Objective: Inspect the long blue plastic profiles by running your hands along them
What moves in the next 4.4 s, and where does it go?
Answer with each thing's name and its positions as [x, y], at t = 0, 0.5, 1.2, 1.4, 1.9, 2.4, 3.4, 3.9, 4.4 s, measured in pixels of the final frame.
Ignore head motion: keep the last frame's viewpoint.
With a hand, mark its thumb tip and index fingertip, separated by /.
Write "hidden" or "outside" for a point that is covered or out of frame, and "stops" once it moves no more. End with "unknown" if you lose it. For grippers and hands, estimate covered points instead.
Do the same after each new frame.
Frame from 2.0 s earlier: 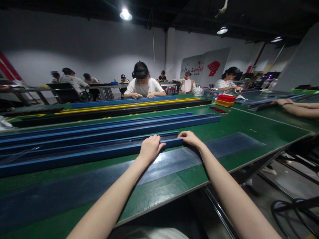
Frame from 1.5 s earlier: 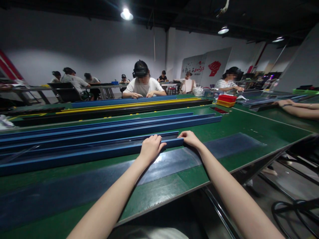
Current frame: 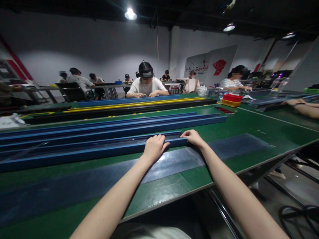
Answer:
long blue plastic channel profile: [97, 147] [96, 148] [96, 148] [96, 148] [94, 149] [89, 151] [87, 151] [90, 151] [94, 151]
left hand: [168, 143]/[163, 142] [168, 143]/[164, 143] [168, 143]/[163, 143] [168, 144]/[163, 143] [160, 146]/[158, 144] [153, 148]/[149, 145] [155, 149]/[149, 145] [154, 148]/[150, 144] [154, 149]/[152, 146]
right hand: [182, 137]/[181, 139] [182, 137]/[181, 139] [181, 137]/[181, 139] [182, 136]/[181, 138] [184, 129]/[183, 133] [161, 134]/[164, 139] [162, 134]/[165, 139] [168, 132]/[171, 139] [172, 132]/[175, 139]

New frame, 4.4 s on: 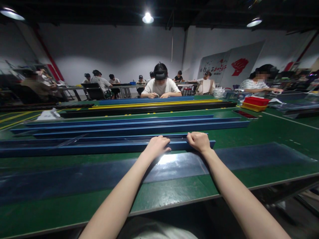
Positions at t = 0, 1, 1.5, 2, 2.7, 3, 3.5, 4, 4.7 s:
long blue plastic channel profile: [116, 145] [117, 145] [116, 145] [117, 145] [116, 145] [116, 145] [116, 145] [121, 145] [124, 145]
right hand: [188, 134]/[190, 141] [188, 134]/[190, 141] [188, 134]/[190, 141] [185, 135]/[188, 141] [179, 136]/[181, 141] [177, 136]/[179, 141] [178, 135]/[180, 139] [189, 133]/[191, 139] [186, 134]/[188, 140]

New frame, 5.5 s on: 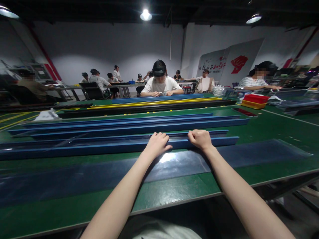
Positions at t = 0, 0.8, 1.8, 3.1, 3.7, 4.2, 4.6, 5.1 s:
right hand: [189, 132]/[192, 139] [193, 132]/[195, 139] [193, 132]/[195, 139] [182, 133]/[184, 139] stops

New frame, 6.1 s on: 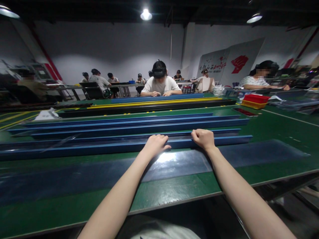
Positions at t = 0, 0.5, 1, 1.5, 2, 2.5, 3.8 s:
right hand: [193, 131]/[196, 138] [181, 132]/[183, 138] [182, 132]/[185, 138] [190, 131]/[193, 139] [184, 132]/[187, 139] stops

